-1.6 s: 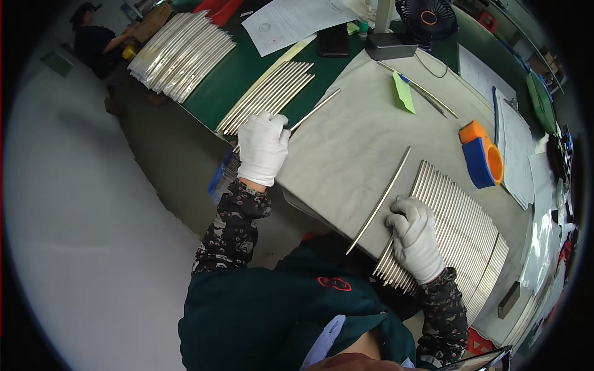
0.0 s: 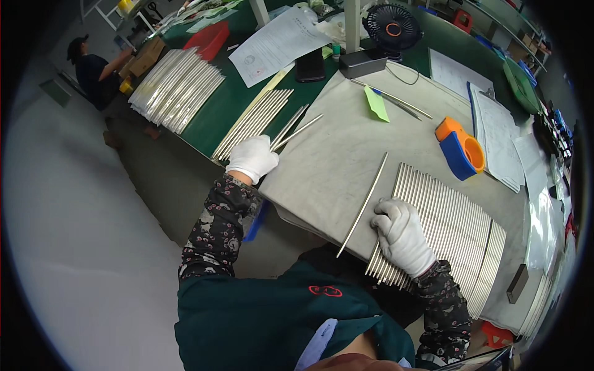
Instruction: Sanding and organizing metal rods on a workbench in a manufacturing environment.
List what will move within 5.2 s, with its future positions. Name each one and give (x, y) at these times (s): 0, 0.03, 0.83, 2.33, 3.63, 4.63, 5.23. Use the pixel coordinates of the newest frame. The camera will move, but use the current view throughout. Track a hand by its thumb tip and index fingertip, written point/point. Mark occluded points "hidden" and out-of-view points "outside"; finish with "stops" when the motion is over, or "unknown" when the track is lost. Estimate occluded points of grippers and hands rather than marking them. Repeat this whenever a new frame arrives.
large row of metal rods: (440, 234) (440, 234) (433, 238) (430, 241) (435, 246) (432, 244) (430, 252)
clear plastic bag: (541, 218) (541, 218) (541, 218) (541, 218) (541, 218) (546, 227) (540, 258)
left hand: (271, 156)/(262, 151) (268, 154)/(259, 151) (362, 250)/(391, 212) (390, 241)/(418, 216) (397, 231)/(429, 215) (381, 234)/(411, 219) (435, 147)/(445, 140)
right hand: (379, 231)/(377, 221) (378, 231)/(377, 222) (382, 263)/(395, 227) (386, 315)/(386, 302) (481, 282)/(495, 266) (563, 248)/(563, 246) unknown

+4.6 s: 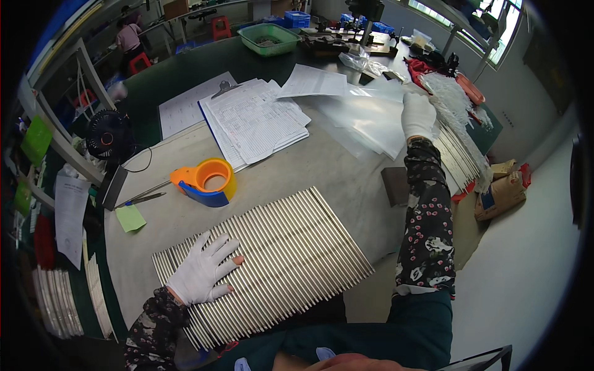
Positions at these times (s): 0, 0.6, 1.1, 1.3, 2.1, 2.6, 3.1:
large row of metal rods: (265, 262) (262, 274) (262, 274) (262, 274) (247, 276) (252, 282) (258, 284)
orange and blue tape dispenser: (205, 183) (203, 185) (191, 158) (196, 165) stops
clear plastic bag: (367, 119) (366, 154) (316, 181) (297, 161) (283, 196) stops
left hand: (230, 291)/(237, 261) (203, 196)/(204, 184) (191, 170)/(192, 167) (192, 178)/(193, 171) (199, 271)/(187, 238) (206, 270)/(189, 241) (198, 340)/(213, 309)
right hand: (407, 102)/(406, 101) (401, 87)/(399, 80) (342, 120)/(334, 120) (339, 111)/(332, 108) (249, 267)/(227, 241) (218, 266)/(216, 230) (314, 306)/(324, 320)

